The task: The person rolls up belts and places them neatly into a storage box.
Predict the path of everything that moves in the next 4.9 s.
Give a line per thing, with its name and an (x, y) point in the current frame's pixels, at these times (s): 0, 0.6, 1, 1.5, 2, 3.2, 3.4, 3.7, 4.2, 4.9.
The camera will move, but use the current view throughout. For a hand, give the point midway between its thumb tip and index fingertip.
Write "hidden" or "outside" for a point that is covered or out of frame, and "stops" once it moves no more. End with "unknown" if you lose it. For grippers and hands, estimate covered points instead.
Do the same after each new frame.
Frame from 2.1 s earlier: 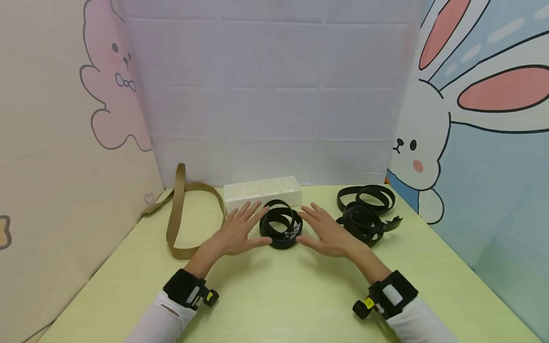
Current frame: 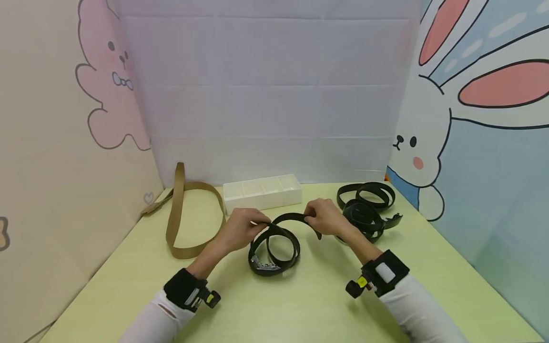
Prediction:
black belt with silver buckle: (276, 248) (277, 251) (270, 240) (268, 252) (274, 249) (273, 262) (272, 261) stops
left hand: (268, 225) (278, 228) (255, 206) (270, 249) (297, 277) (252, 234) (249, 237) (241, 247) (256, 233) (276, 226)
right hand: (304, 219) (296, 219) (301, 220) (303, 213) (304, 211) (279, 228) (283, 228) (288, 228) (282, 228) (285, 224)

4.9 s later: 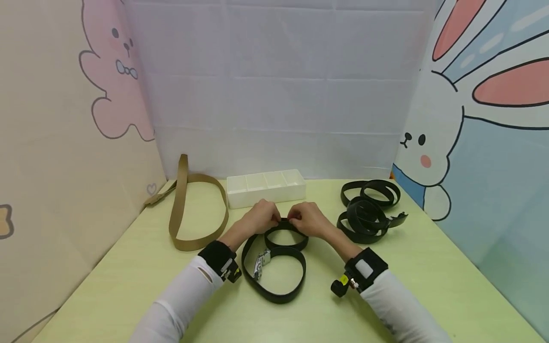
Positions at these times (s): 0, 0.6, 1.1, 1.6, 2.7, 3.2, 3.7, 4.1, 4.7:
black belt with silver buckle: (276, 253) (275, 252) (285, 250) (283, 250) (289, 234) (280, 233) (279, 237) (282, 229) (279, 237)
left hand: (279, 222) (273, 223) (266, 225) (264, 226) (273, 224) (263, 228) stops
right hand: (288, 221) (291, 252) (312, 236) (295, 237) (275, 262) (311, 237) (315, 236) (271, 260) (300, 258)

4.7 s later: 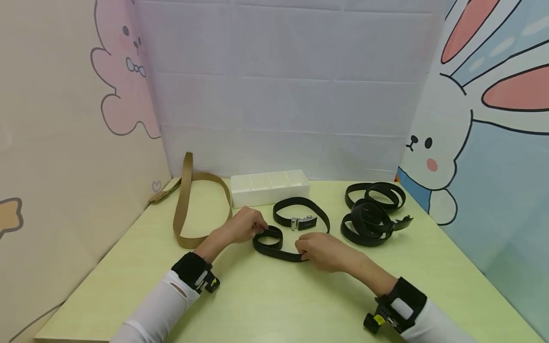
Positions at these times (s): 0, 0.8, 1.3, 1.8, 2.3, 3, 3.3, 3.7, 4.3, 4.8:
black belt with silver buckle: (282, 236) (283, 237) (288, 241) (286, 245) (286, 249) (284, 248) (283, 246) (284, 240) (289, 239) (297, 252)
left hand: (264, 229) (265, 231) (271, 237) (284, 238) (284, 238) (280, 229) (272, 231) (265, 240) (289, 277) (298, 253)
right hand: (303, 258) (310, 248) (321, 238) (295, 223) (289, 235) (289, 241) (290, 241) (300, 236) (298, 225) (295, 225)

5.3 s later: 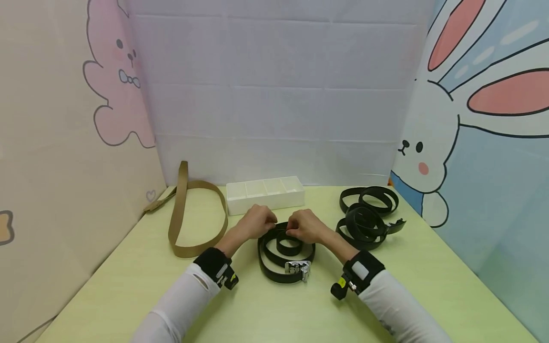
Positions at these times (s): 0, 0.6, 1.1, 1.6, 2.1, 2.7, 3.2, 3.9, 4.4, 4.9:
black belt with silver buckle: (287, 252) (279, 256) (277, 260) (277, 262) (277, 261) (276, 244) (276, 251) (275, 250) (278, 240) (287, 244)
left hand: (276, 225) (251, 237) (273, 236) (279, 234) (281, 235) (274, 237) (270, 239) stops
right hand: (286, 233) (287, 234) (282, 235) (280, 235) (284, 236) (264, 286) (297, 262) (288, 265) (276, 268) (311, 257)

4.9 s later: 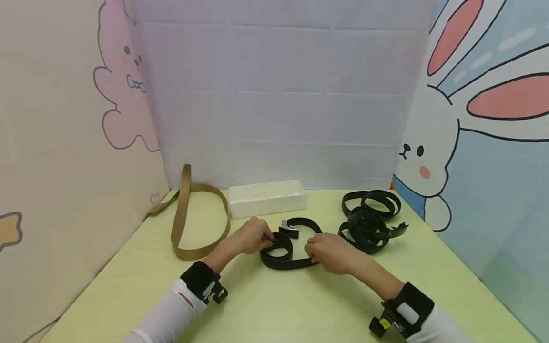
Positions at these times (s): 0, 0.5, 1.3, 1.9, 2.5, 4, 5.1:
black belt with silver buckle: (289, 247) (288, 248) (288, 246) (287, 247) (289, 252) (287, 266) (281, 261)
left hand: (271, 243) (268, 243) (268, 242) (269, 239) (270, 242) (282, 244) (272, 237)
right hand: (313, 259) (312, 260) (292, 271) (294, 270) (328, 250) (285, 245) (287, 245)

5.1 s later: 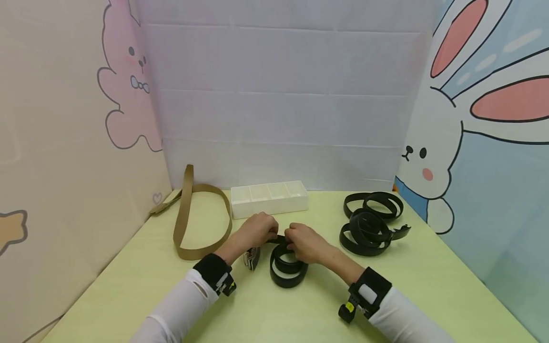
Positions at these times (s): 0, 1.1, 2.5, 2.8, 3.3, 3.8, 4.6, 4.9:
black belt with silver buckle: (283, 262) (290, 255) (294, 267) (295, 270) (293, 269) stops
left hand: (274, 238) (260, 250) (282, 250) (287, 246) (284, 246) (281, 248) (282, 254) (284, 255)
right hand: (289, 246) (305, 242) (298, 242) (293, 242) (302, 244) (304, 285) (311, 242) (298, 243)

